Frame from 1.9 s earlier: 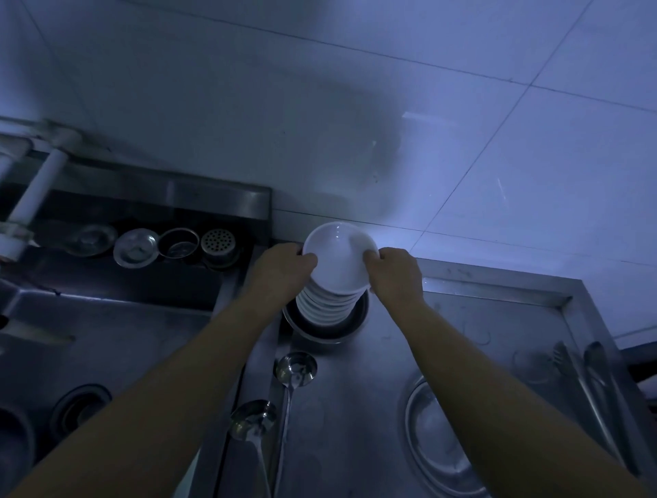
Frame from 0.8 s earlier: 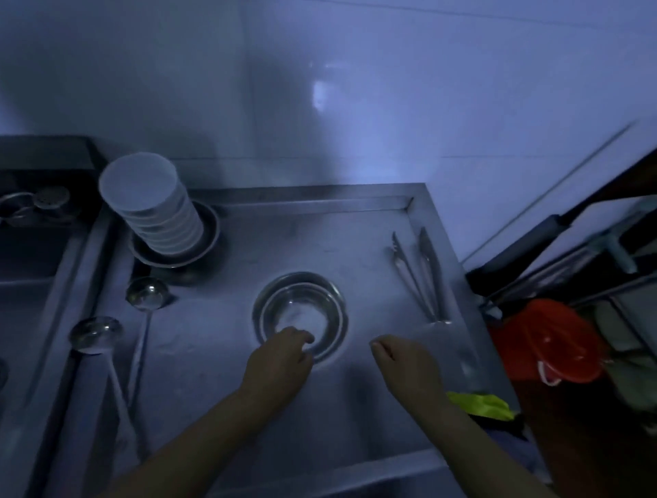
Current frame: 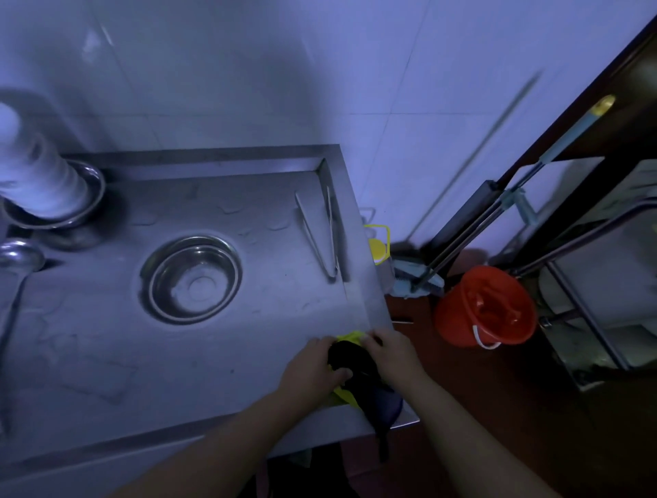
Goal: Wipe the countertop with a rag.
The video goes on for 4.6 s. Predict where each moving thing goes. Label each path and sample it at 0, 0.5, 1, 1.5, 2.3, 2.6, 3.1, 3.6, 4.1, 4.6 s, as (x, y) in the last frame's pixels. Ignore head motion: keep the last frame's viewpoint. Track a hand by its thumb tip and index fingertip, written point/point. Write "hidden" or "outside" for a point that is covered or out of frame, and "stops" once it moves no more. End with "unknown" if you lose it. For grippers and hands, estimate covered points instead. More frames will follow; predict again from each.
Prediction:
yellow-green and black rag: (361, 378) (311, 358) (237, 344) (164, 234) (204, 371) (218, 368) (211, 370) (126, 385) (187, 341) (232, 244)
left hand: (347, 369)/(338, 342) (287, 310)/(286, 311) (203, 324)/(194, 327) (96, 219)/(92, 221) (159, 326)/(176, 322) (147, 444)/(163, 422) (155, 408)/(162, 395) (83, 409)/(98, 392) (125, 386)/(137, 371) (163, 340)/(172, 325)
right hand: (361, 337)/(365, 350) (342, 336)/(330, 295) (318, 274)/(316, 269) (347, 192)/(339, 188) (328, 313)/(324, 306) (338, 377)/(325, 369) (321, 349)/(322, 357) (152, 375)/(163, 360) (199, 364)/(195, 332) (235, 254)/(239, 229)

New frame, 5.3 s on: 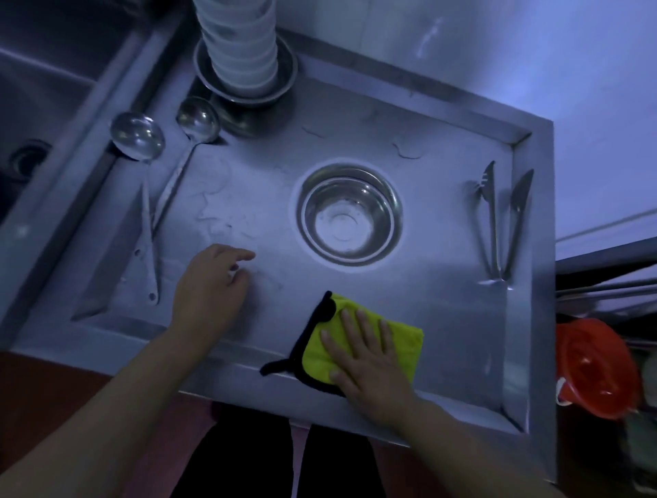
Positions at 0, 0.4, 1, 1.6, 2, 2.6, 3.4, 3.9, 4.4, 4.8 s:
yellow-green and black rag: (357, 347) (269, 345) (475, 427) (470, 309) (453, 219) (417, 175) (379, 117) (332, 91) (369, 117) (412, 182)
metal tongs: (503, 221) (503, 221) (503, 221) (503, 221) (500, 161) (496, 141) (482, 124) (492, 172) stops
left hand: (238, 268)/(250, 253) (200, 293)/(208, 274) (382, 381)/(385, 362) (392, 298)/(394, 269) (396, 246)/(381, 245) (396, 241)/(384, 248) (393, 242)/(384, 248) (392, 244)/(383, 249) (393, 245)/(384, 252) (391, 250)/(380, 251)
right hand: (333, 368)/(325, 332) (232, 377)/(229, 336) (454, 468)/(441, 416) (439, 333)/(438, 292) (422, 226)/(432, 194) (389, 177)/(398, 149) (354, 131)/(349, 102) (306, 109)/(298, 82) (347, 132)/(344, 103) (392, 193)/(389, 162)

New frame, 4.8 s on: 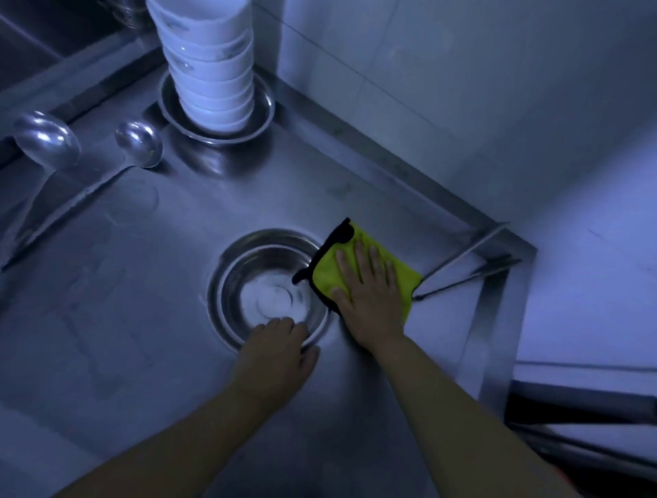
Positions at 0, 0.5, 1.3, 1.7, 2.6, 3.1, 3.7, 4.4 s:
yellow-green and black rag: (362, 279) (393, 440) outside (470, 445) (496, 307) (397, 223) (367, 187) (482, 326)
metal tongs: (467, 267) (467, 267) (467, 267) (467, 267) (399, 232) (310, 202) (299, 212) (399, 278)
left hand: (311, 355)/(297, 353) (317, 355)/(307, 341) (365, 390)/(377, 372) (420, 368)/(426, 348) (396, 255)/(393, 244) (297, 223)/(300, 217) (287, 240)/(289, 236) (379, 303)/(378, 298)
right hand: (336, 285)/(343, 248) (357, 465)/(360, 409) outside (450, 471)/(446, 413) (472, 291)/(496, 273) (364, 215)/(387, 187) (341, 195)/(341, 162) (451, 323)/(468, 293)

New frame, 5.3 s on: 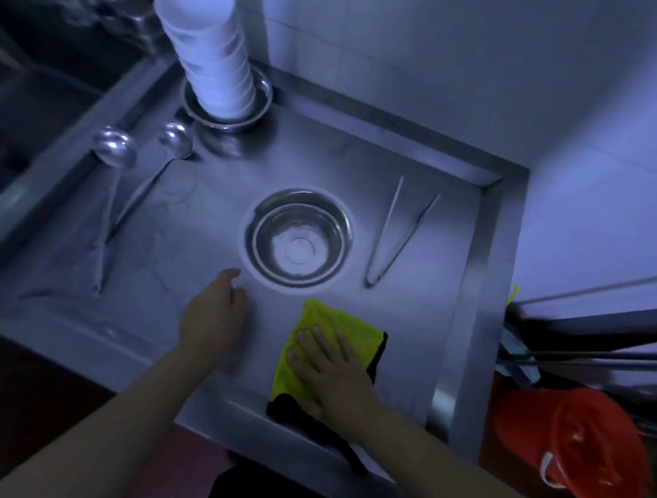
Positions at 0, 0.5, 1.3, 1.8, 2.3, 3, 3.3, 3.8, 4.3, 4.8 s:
yellow-green and black rag: (326, 365) (254, 330) (274, 177) (332, 147) (298, 119) (243, 172) (231, 178) (196, 170) (152, 129) (88, 177)
pair of steel ladles: (127, 190) (127, 190) (127, 190) (127, 190) (127, 190) (135, 198) (145, 198) (102, 173) (20, 150) outside
left hand: (237, 284)/(235, 266) (126, 252)/(130, 236) (174, 180)/(188, 159) (220, 194)/(230, 160) (221, 198)/(233, 162) (118, 208)/(94, 197) (130, 214)/(112, 199) (75, 154)/(55, 163) outside outside
right hand: (308, 419)/(298, 364) (205, 347)/(252, 303) (253, 168)/(276, 146) (309, 136)/(331, 118) (275, 129)/(272, 98) (208, 177)/(236, 159) (196, 184)/(225, 163) (160, 184)/(185, 141) (121, 130)/(137, 93) (58, 186)/(78, 143)

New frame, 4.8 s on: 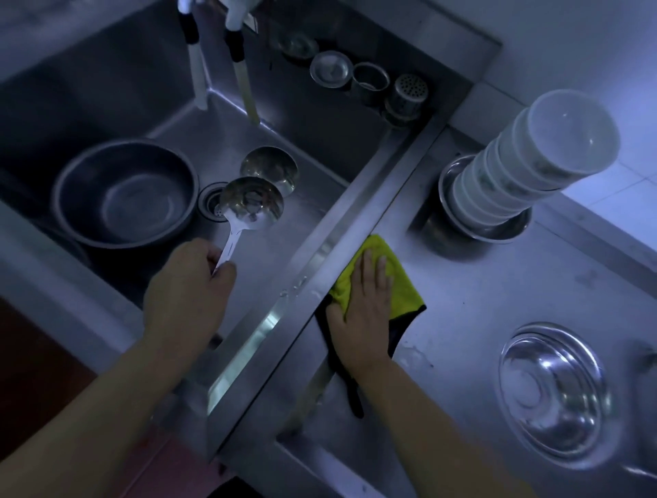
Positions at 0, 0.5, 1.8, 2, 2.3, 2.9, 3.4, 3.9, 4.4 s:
yellow-green and black rag: (374, 298) (352, 306) (303, 383) (292, 417) (332, 442) (403, 288) (439, 334) (449, 450) (486, 483)
pair of steel ladles: (228, 249) (192, 256) (159, 286) (197, 282) (241, 271) (303, 272) (320, 272) (354, 299) (359, 310)
left hand: (226, 262)/(219, 270) (173, 278)/(166, 289) (132, 320)/(127, 326) (177, 313)/(169, 323) (227, 298)/(220, 307) (302, 286)/(298, 293) (325, 287)/(320, 293) (360, 322)/(353, 327) (367, 334)/(356, 351)
right hand: (337, 301)/(362, 252) (360, 301)/(347, 276) (252, 383)/(312, 327) (242, 452)/(281, 377) (282, 480)/(317, 396) (362, 290)/(402, 255) (390, 322)/(442, 298) (393, 464)/(435, 408) (412, 470)/(458, 415)

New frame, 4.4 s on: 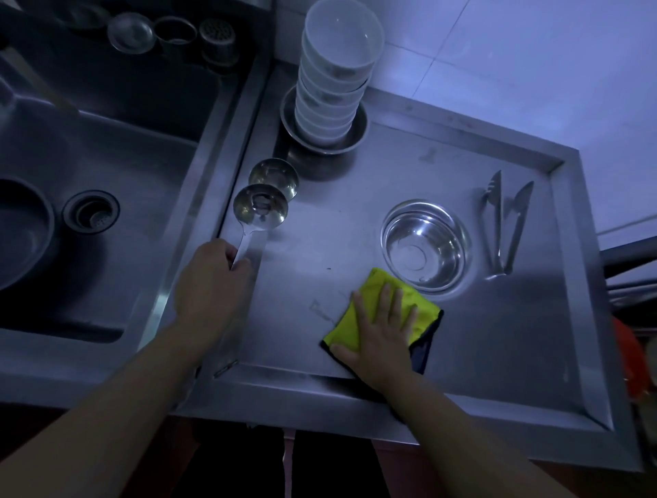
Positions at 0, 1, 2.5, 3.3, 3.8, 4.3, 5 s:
yellow-green and black rag: (383, 327) (345, 252) (472, 364) (535, 353) (572, 372) (569, 376) (478, 244)
pair of steel ladles: (244, 246) (214, 257) (326, 325) (436, 303) (531, 263) (519, 269) (519, 269)
left hand: (241, 256)/(234, 272) (225, 270)/(224, 273) (335, 343)/(333, 354) (450, 318)/(450, 328) (541, 274)/(536, 275) (535, 279)/(522, 273) (413, 286)/(401, 282)
right hand: (330, 344)/(355, 292) (307, 282)/(312, 232) (432, 386)/(440, 338) (501, 369)/(499, 328) (550, 393)/(538, 354) (543, 405)/(532, 363) (476, 257)/(476, 242)

